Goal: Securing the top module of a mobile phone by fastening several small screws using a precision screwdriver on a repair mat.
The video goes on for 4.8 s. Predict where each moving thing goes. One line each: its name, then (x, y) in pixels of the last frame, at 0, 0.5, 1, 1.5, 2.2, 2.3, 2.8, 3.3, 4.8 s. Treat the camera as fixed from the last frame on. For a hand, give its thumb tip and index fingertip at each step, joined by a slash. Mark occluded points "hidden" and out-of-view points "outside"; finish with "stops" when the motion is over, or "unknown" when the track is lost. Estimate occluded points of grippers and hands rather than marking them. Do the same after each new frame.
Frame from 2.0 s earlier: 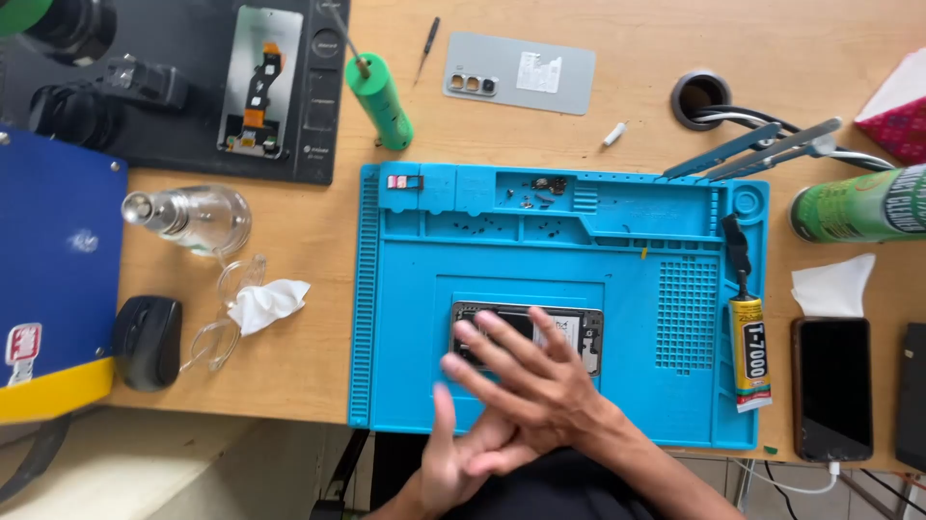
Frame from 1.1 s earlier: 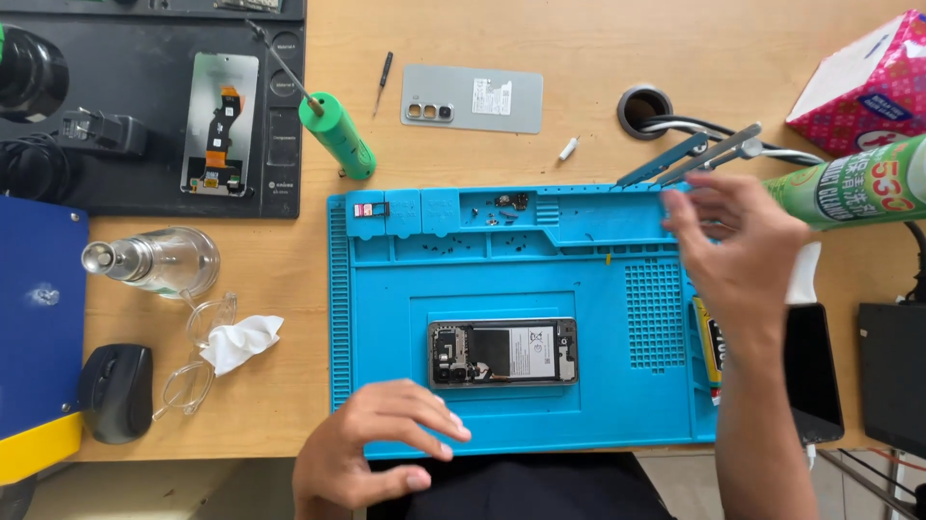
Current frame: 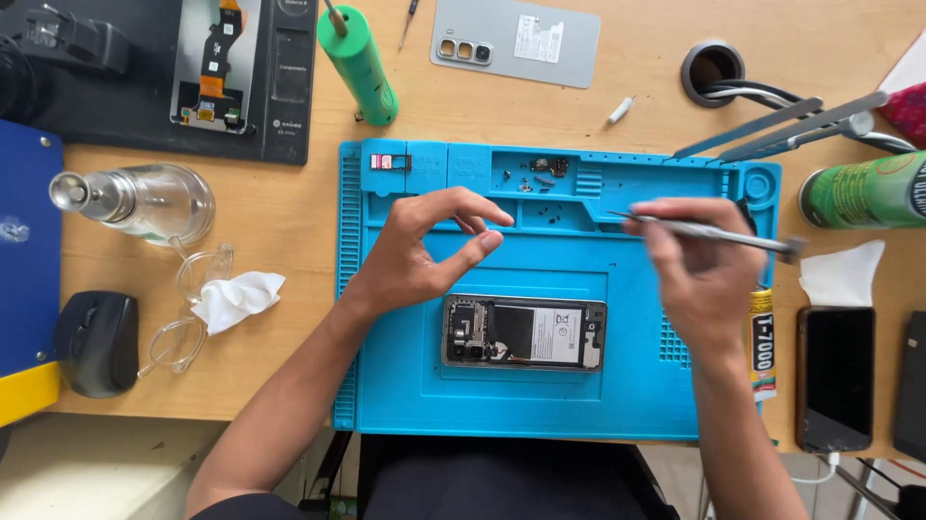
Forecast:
silver precision screwdriver with black cap: (709, 233) (637, 218) (628, 220) (627, 220) (643, 219) stops
left hand: (500, 237)/(510, 221) (503, 241)/(514, 234) (507, 249)/(518, 244) (512, 260)/(525, 253) (547, 265)/(558, 232) (550, 265)/(561, 231) (545, 252)/(566, 219) (534, 223)/(548, 225) (556, 245)/(578, 222)
right hand: (637, 217)/(645, 210) (599, 212)/(602, 210) (588, 216)/(592, 210) (589, 216)/(593, 210) (620, 205)/(616, 209) (618, 207)/(613, 211) (615, 208)/(611, 212) (630, 202)/(622, 209) (624, 206)/(616, 213)

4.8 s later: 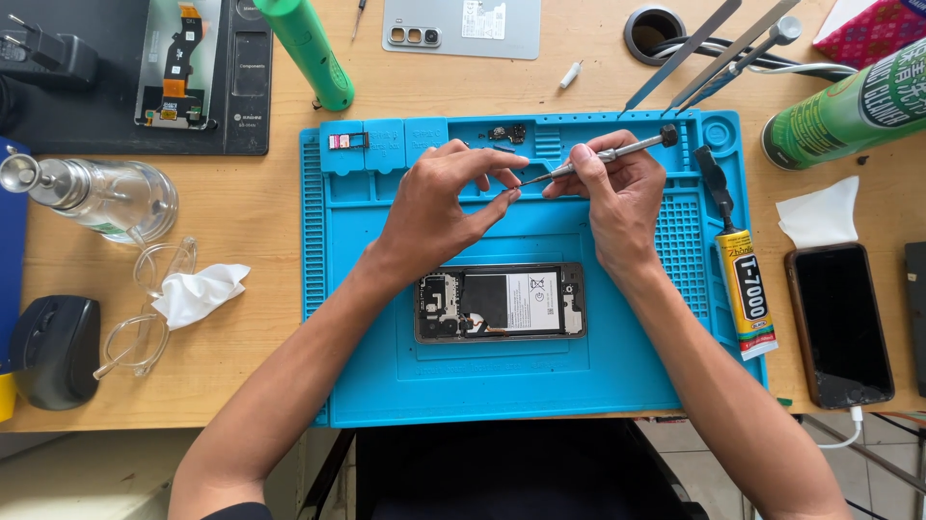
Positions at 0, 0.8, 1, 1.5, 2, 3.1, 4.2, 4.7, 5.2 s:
silver precision screwdriver with black cap: (603, 157) (615, 225) (616, 276) (614, 278) (606, 280) (621, 297) (597, 300) (611, 303) (620, 302)
left hand: (514, 193)/(531, 162) (547, 258)/(544, 224) (563, 291)/(565, 260) (543, 301)/(592, 252) (552, 307)/(578, 261) (560, 325)/(575, 268) (560, 325)/(568, 273) stops
right hand: (576, 143)/(572, 156) (551, 248)/(633, 150) (562, 291)/(642, 253) (580, 289)/(649, 237) (578, 290)/(634, 245) (566, 302)/(578, 284) (578, 305)/(581, 285) (588, 309)/(593, 291) (587, 304)/(599, 293)

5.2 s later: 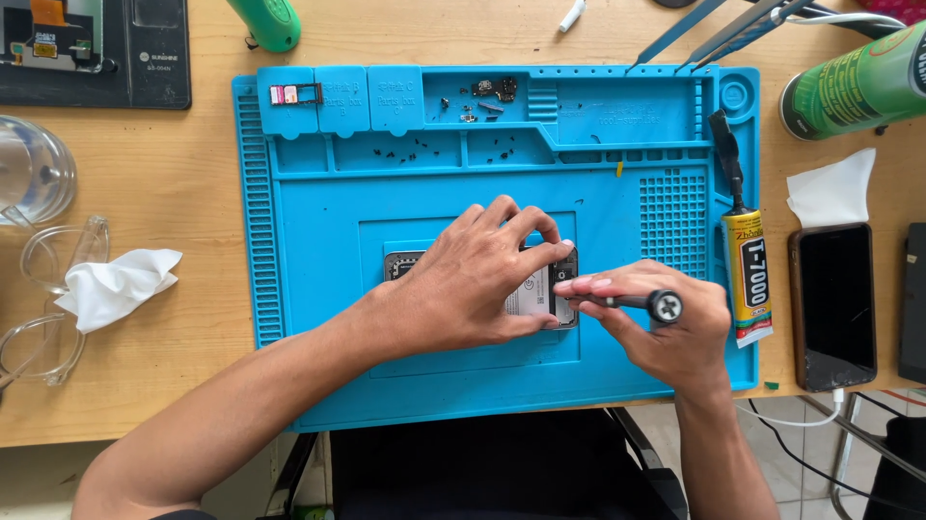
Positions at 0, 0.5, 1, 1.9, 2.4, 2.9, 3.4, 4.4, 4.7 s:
silver precision screwdriver with black cap: (622, 300) (628, 299) (625, 306) (628, 306) (661, 82) (612, 100) (614, 98) (644, 138) (683, 147)
left hand: (552, 318)/(561, 260) (552, 318)/(562, 258) (552, 316)/(564, 259) (551, 322)/(556, 259) (547, 338)/(571, 248) (556, 326)/(568, 249) (546, 305)/(564, 256) (527, 200)/(524, 157) (512, 180)/(504, 132)
right hand: (584, 300)/(599, 290) (587, 308)/(588, 278) (571, 301)/(588, 296) (557, 300)/(600, 300) (622, 81)/(638, 70) (569, 103)/(582, 93) (568, 106)/(582, 95) (614, 133)/(615, 126) (645, 141)/(649, 126)

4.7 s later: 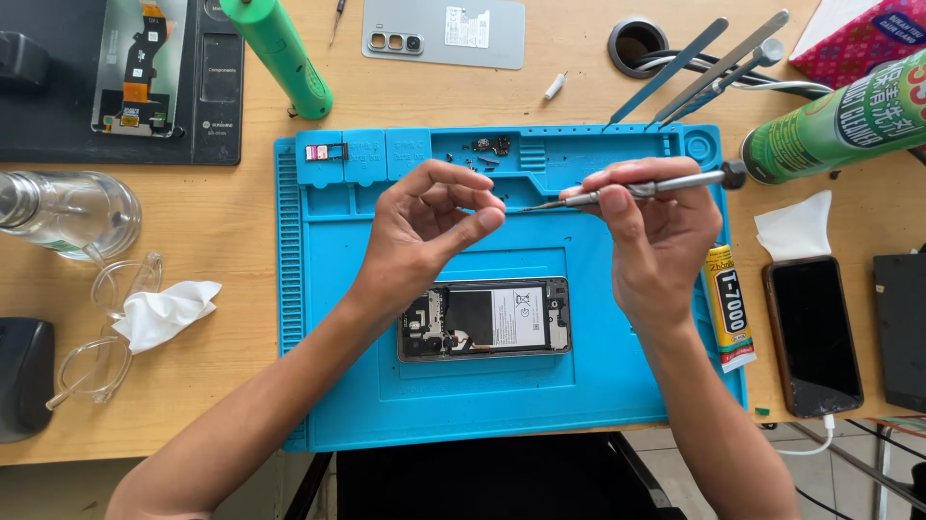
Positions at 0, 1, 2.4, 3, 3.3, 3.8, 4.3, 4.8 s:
silver precision screwdriver with black cap: (639, 191) (630, 239) (624, 293) (611, 297) (607, 300) (610, 312) (623, 333) (623, 337)
left hand: (504, 219)/(496, 181) (490, 225)/(479, 192) (560, 331)/(572, 298) (546, 330)/(572, 296) (545, 331)/(570, 299) (540, 371)/(573, 259) stops
right hand: (608, 186)/(613, 175) (580, 238)/(602, 223) (593, 322)/(658, 277) (587, 328)/(637, 280) (580, 332)/(630, 281) (564, 323)/(585, 301) (565, 340)/(608, 327) (576, 348)/(620, 325)

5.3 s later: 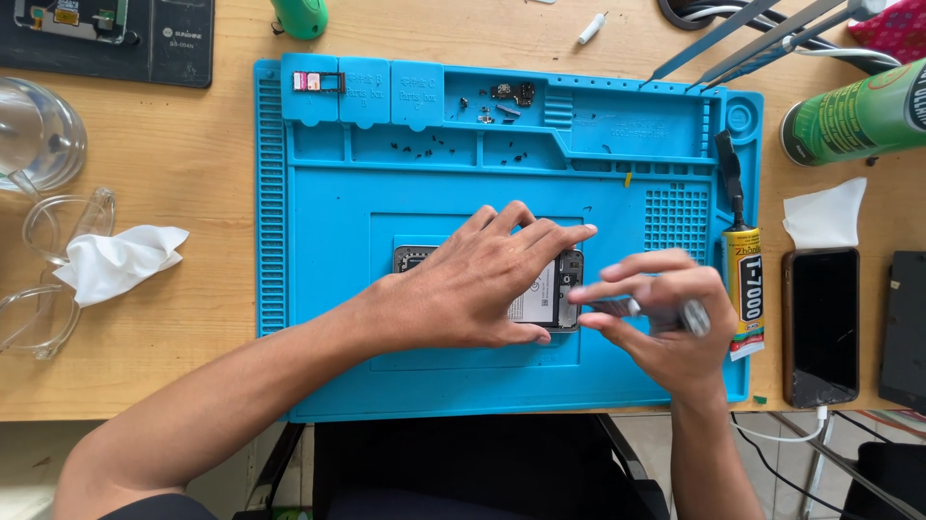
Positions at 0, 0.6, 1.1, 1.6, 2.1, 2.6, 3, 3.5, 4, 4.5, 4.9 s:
silver precision screwdriver with black cap: (637, 309) (637, 302) (625, 312) (630, 313) (656, 300) (644, 309) (637, 318) (891, 220) (624, 85) (612, 82) (601, 89)
left hand: (549, 347)/(591, 233) (549, 348)/(592, 232) (548, 346)/(590, 234) (549, 347)/(591, 234) (545, 348)/(589, 234) (547, 349)/(589, 231) (547, 346)/(590, 232) (572, 335)/(587, 248) (536, 349)/(581, 257) (566, 304)/(575, 236) (572, 281)/(577, 257)
right hand: (586, 325)/(645, 299) (622, 313)/(618, 278) (602, 320)/(611, 298) (596, 319)/(619, 301) (595, 309)/(636, 294) (594, 314)/(597, 299) (577, 314)/(600, 302) (851, 228)/(837, 184) (592, 85)/(599, 72) (577, 83)/(583, 80) (571, 85)/(575, 78)

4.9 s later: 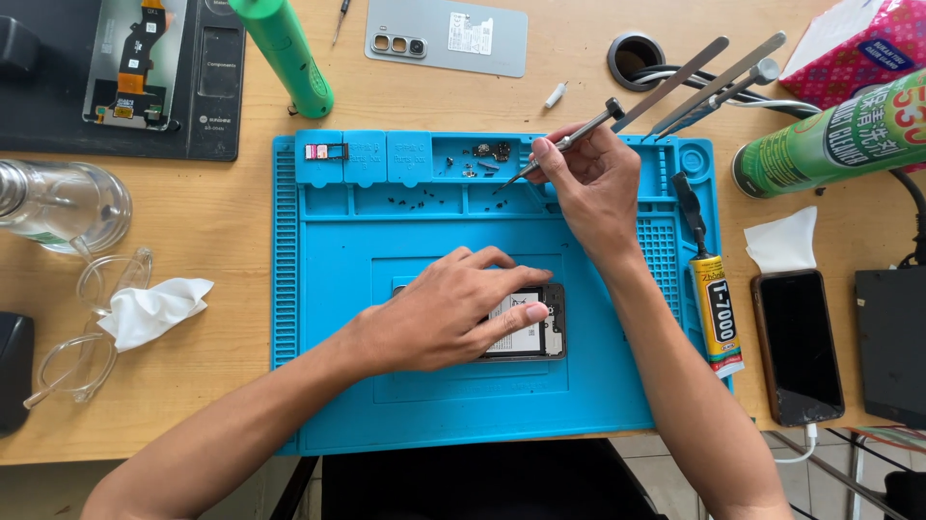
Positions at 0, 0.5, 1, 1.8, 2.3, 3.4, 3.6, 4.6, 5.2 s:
silver precision screwdriver with black cap: (561, 144) (612, 190) (610, 205) (609, 210) (608, 208) (599, 280) (593, 276) (593, 297) (599, 290)
left hand: (544, 307)/(551, 286) (525, 273)/(532, 216) (506, 249)/(530, 225) (506, 247)/(530, 225) (506, 249)/(530, 234) (538, 320)/(565, 277) (534, 318)/(566, 274) (529, 336)/(556, 270) (526, 334)/(554, 270)
right hand: (535, 143)/(540, 137) (568, 190)/(575, 179) (556, 207)/(566, 191) (555, 212)/(567, 189) (555, 211)/(563, 188) (571, 302)/(625, 252) (567, 299)/(619, 244) (552, 308)/(612, 255) (567, 300)/(664, 242)

